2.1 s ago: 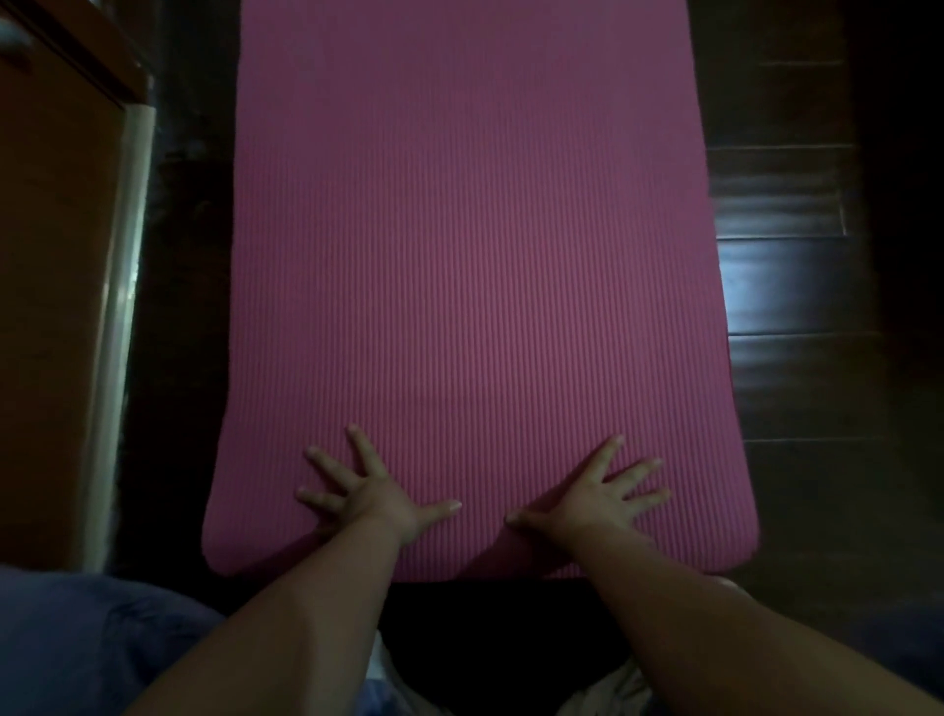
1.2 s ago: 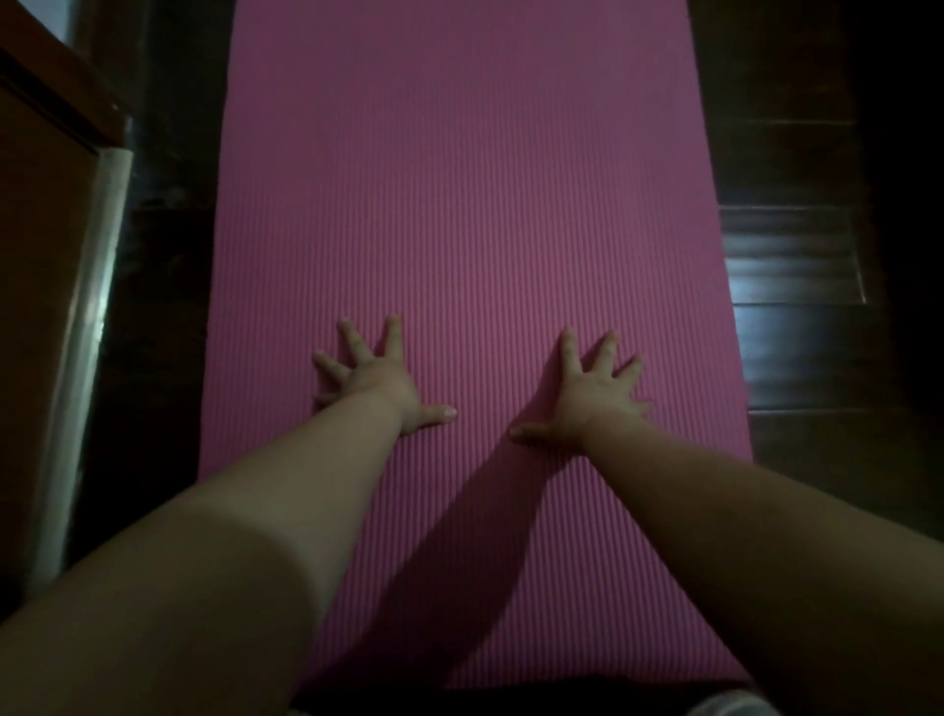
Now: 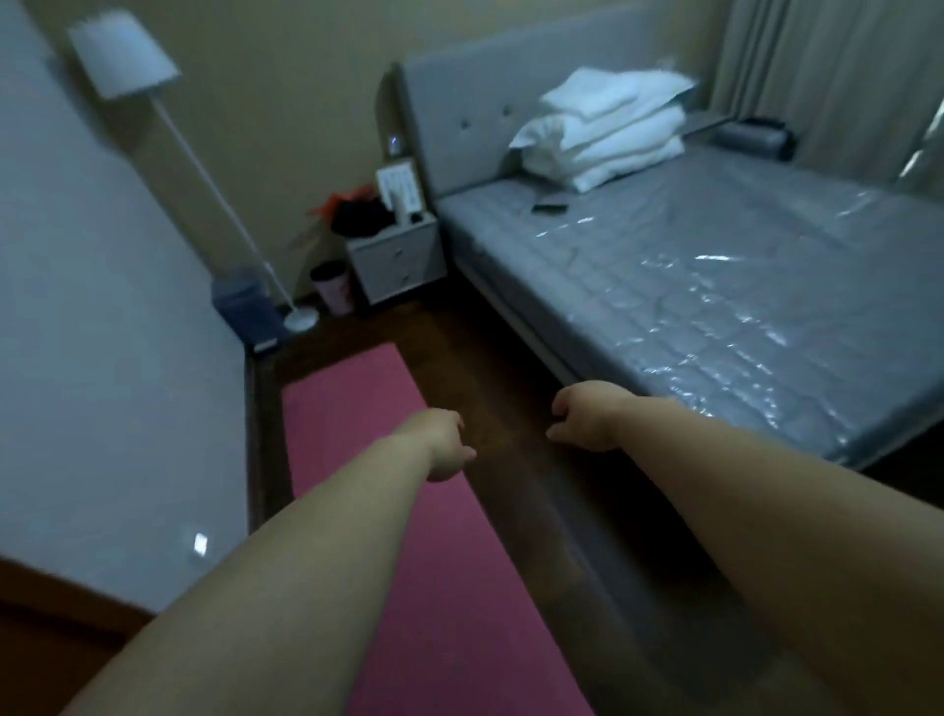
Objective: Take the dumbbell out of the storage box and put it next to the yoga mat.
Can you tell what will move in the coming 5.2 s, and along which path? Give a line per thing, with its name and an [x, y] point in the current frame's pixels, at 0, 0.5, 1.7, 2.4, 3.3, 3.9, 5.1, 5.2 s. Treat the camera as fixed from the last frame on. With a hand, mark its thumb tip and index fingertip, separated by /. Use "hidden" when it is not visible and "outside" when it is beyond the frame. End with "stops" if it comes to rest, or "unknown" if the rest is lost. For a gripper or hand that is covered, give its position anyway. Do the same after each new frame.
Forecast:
left hand: [477, 449]/[463, 424] outside/[908, 277] outside outside outside [931, 9]/[915, 18] [724, 22]/[714, 28] [718, 27]/[708, 33]
right hand: [548, 435]/[559, 417] outside outside outside outside outside/[934, 11] [738, 14]/[732, 19] [731, 22]/[725, 27]

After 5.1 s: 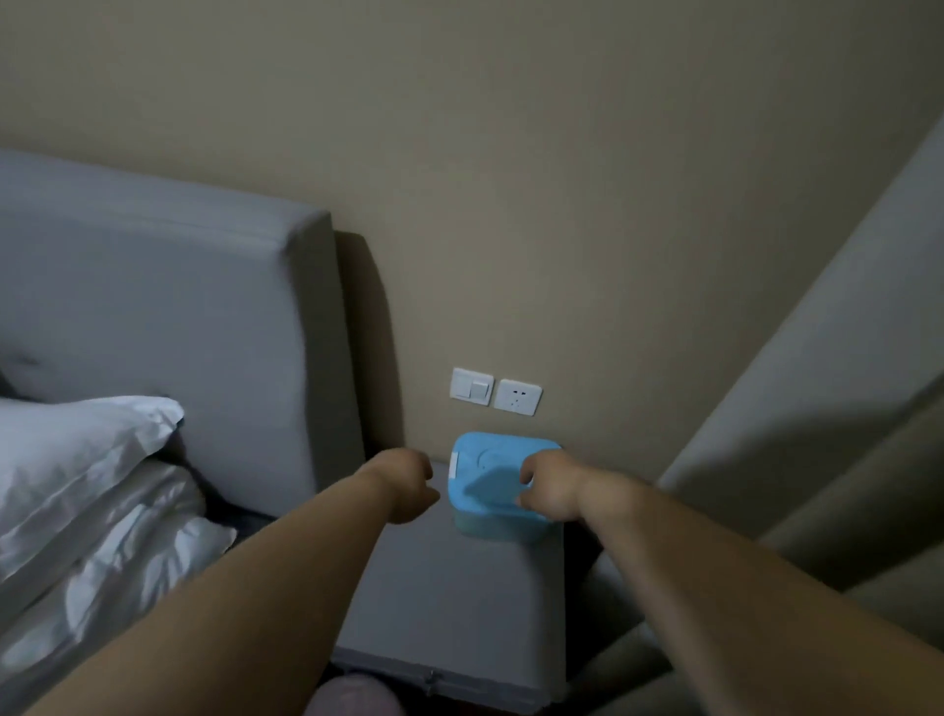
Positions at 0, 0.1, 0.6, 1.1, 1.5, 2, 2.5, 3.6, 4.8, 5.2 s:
blue plastic box lid: [504, 474] [504, 474] [504, 474] [504, 474] [504, 474] [504, 474] [504, 474] [508, 574] [507, 626] [507, 626]
left hand: [438, 487]/[425, 469] [450, 470]/[439, 454] [457, 464]/[441, 449] [460, 465]/[456, 440] [444, 482]/[450, 437] [538, 494]/[527, 449] [541, 495]/[529, 451] [495, 601]/[459, 536] [480, 497]/[452, 465] [476, 498]/[451, 466]
right hand: [523, 492]/[524, 478] [526, 482]/[529, 471] [502, 472]/[503, 444] [479, 487]/[490, 447] [480, 487]/[491, 447] [563, 482]/[566, 452] [573, 483]/[574, 451] [538, 583]/[564, 546] [513, 493]/[512, 481] [512, 492]/[509, 479]

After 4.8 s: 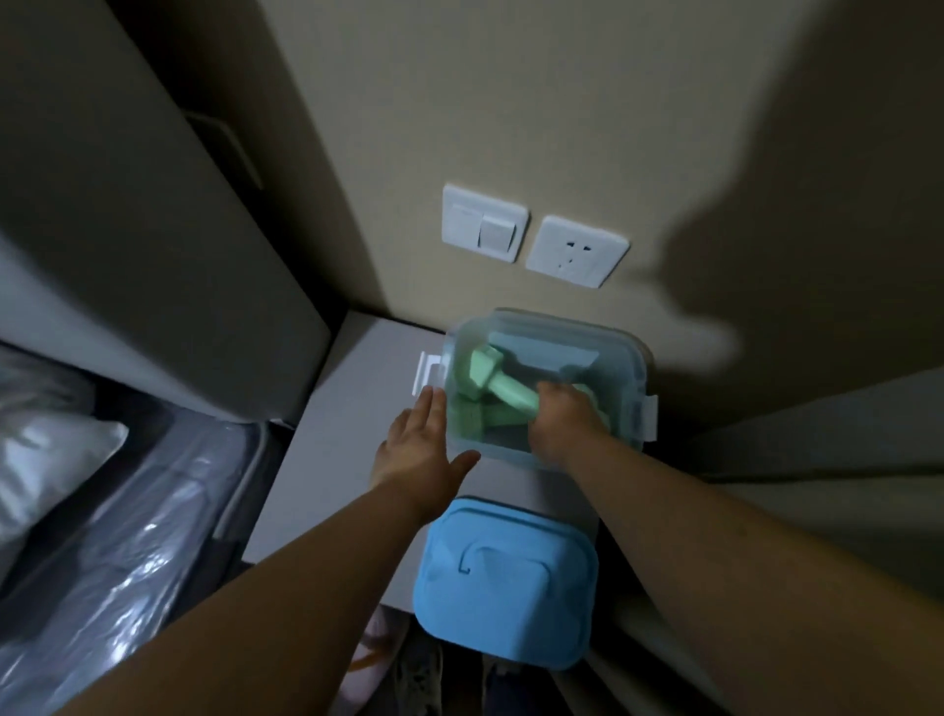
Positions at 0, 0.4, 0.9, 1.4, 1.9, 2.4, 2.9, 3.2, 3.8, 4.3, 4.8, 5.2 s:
mint green dumbbell: [531, 399] [528, 400] [478, 377] [327, 515] [355, 501] [353, 492] [353, 492] [353, 492] [353, 492] [353, 492] [353, 492] [351, 504]
mint green dumbbell: [501, 418] [501, 418] [501, 418] [501, 418] [501, 418] [517, 408] [531, 398] [544, 365] [552, 395] [521, 338] [388, 441] [392, 445]
clear plastic storage box: [543, 388] [543, 388] [543, 388] [543, 388] [543, 388] [543, 388] [543, 388] [565, 381] [561, 407] [575, 408] [569, 390] [569, 390]
left hand: [476, 442]/[435, 378] [471, 439]/[434, 378] [465, 345]/[438, 350] [334, 474]/[314, 490] [347, 508]/[315, 481] [497, 452]/[433, 367] [501, 453]/[435, 368] [491, 445]/[433, 351] [496, 457]/[449, 366] [516, 442]/[456, 369] [353, 503]/[318, 481] [356, 487]/[330, 488]
right hand: [537, 426]/[539, 400] [535, 416]/[535, 389] [478, 387]/[484, 369] [430, 451]/[416, 397] [433, 454]/[414, 399] [522, 416]/[511, 392] [520, 404]/[511, 388] [520, 369]/[519, 351] [533, 406]/[536, 388] [499, 349]/[502, 331] [359, 440]/[379, 415] [370, 448]/[396, 427]

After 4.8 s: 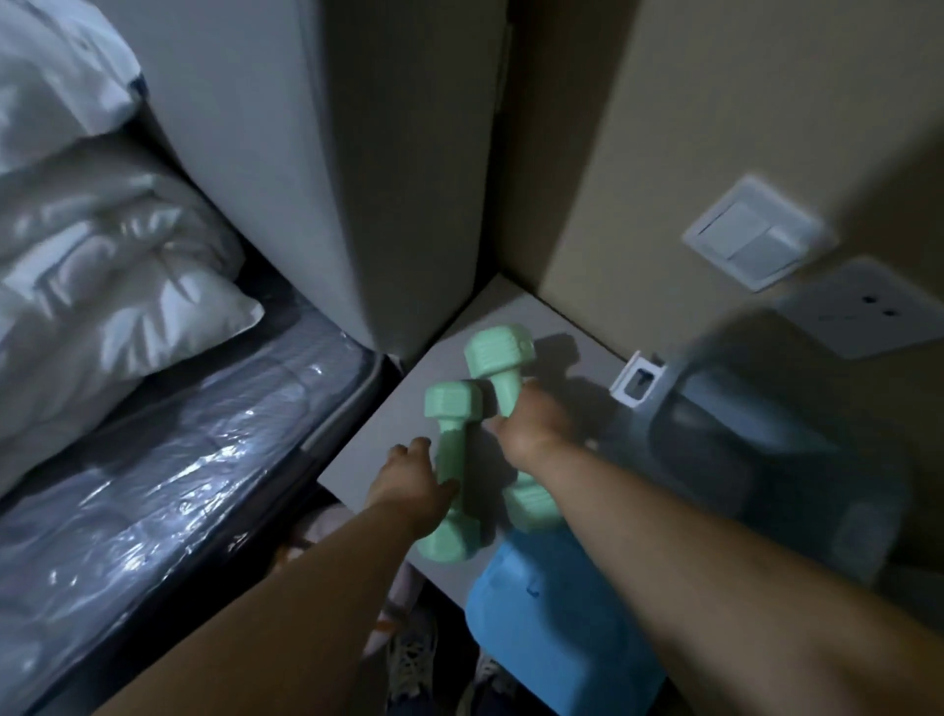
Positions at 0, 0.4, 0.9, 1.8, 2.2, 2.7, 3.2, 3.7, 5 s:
blue plastic box lid: [568, 627] [568, 627] [556, 614] [580, 657] [553, 633] [633, 617] [751, 508] [743, 457] [736, 465]
mint green dumbbell: [450, 471] [440, 469] [419, 430] stops
mint green dumbbell: [518, 428] [502, 427] [485, 411] stops
left hand: [457, 476]/[424, 435] [454, 456]/[425, 444] [479, 503]/[473, 462] [550, 623]/[526, 565] [513, 594]/[494, 558] [580, 560]/[588, 568] [701, 427]/[668, 389] [695, 407]/[662, 350] [677, 419]/[645, 355]
right hand: [489, 414]/[514, 395] [480, 421]/[510, 409] [594, 565]/[603, 533] [616, 677]/[681, 674] [598, 666]/[655, 665] [703, 643]/[780, 651] [861, 555]/[916, 568] [810, 492]/[872, 496] [805, 505]/[866, 532]

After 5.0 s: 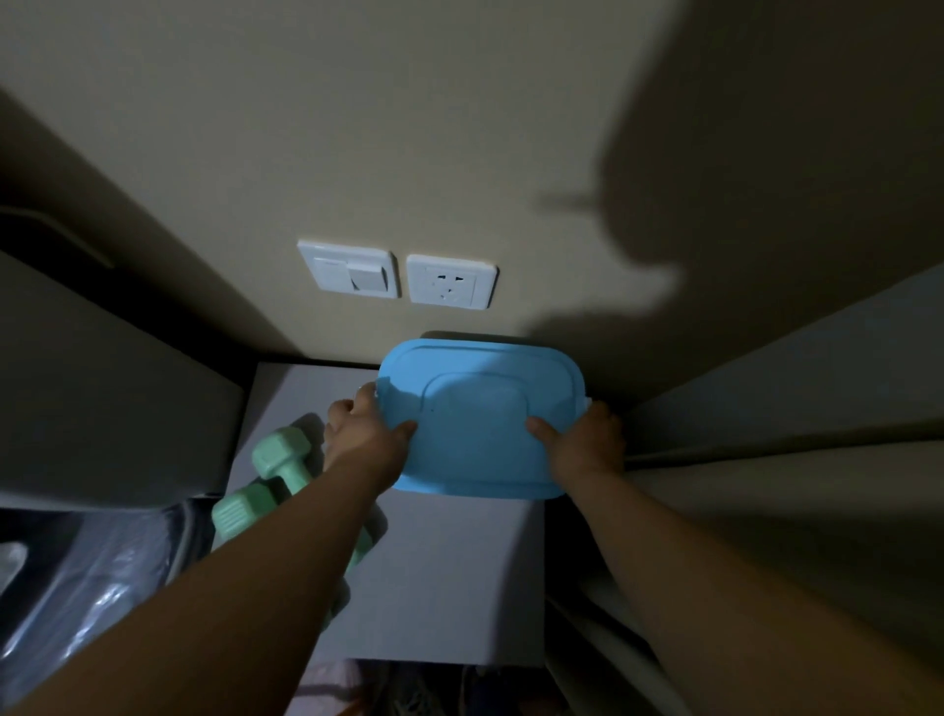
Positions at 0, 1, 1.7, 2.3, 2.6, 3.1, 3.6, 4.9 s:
mint green dumbbell: [254, 523] [254, 523] [308, 551] outside outside hidden hidden hidden
mint green dumbbell: [302, 483] [302, 483] [327, 492] [24, 691] hidden hidden hidden hidden
left hand: [409, 418]/[367, 381] [384, 440]/[334, 414] [284, 537]/[267, 548] outside unknown
right hand: [527, 420]/[583, 407] [511, 417]/[565, 379] [293, 510]/[310, 458] outside unknown

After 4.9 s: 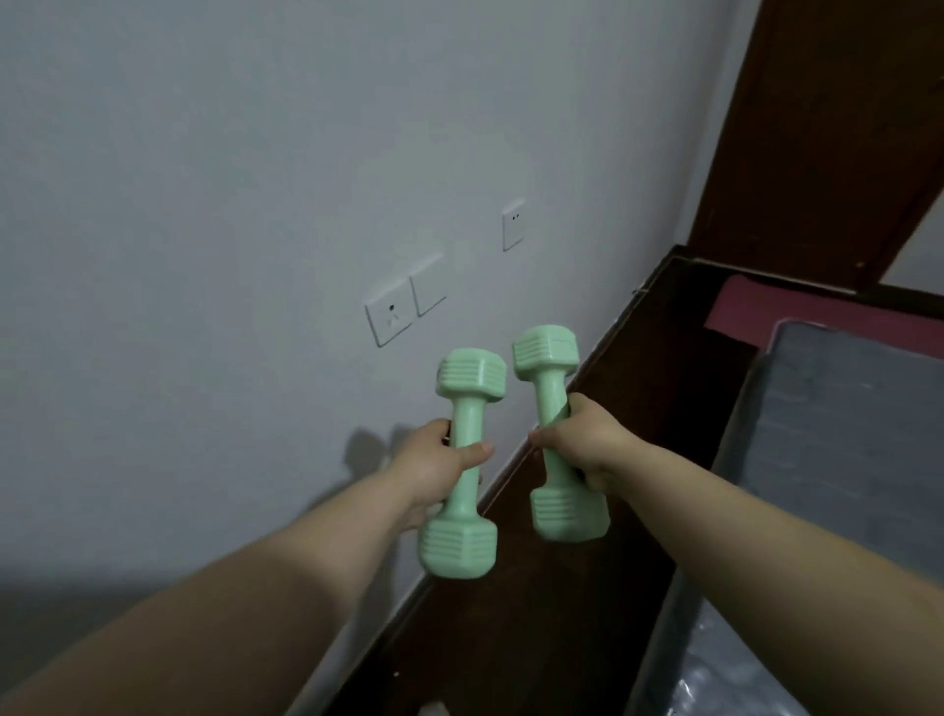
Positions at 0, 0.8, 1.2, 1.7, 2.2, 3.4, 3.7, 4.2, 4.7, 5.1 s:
mint green dumbbell: [465, 462] [685, 207] [732, 158] [861, 129] outside outside outside outside outside outside
mint green dumbbell: [558, 433] [751, 219] [780, 168] [912, 142] outside outside outside outside outside outside
left hand: [491, 442]/[477, 437] [705, 205]/[699, 208] [750, 156]/[744, 160] [879, 131]/[878, 134] outside outside outside outside outside outside
right hand: [528, 435]/[542, 415] [733, 222]/[747, 222] [767, 171]/[780, 172] [898, 146]/[912, 146] outside outside outside outside outside outside

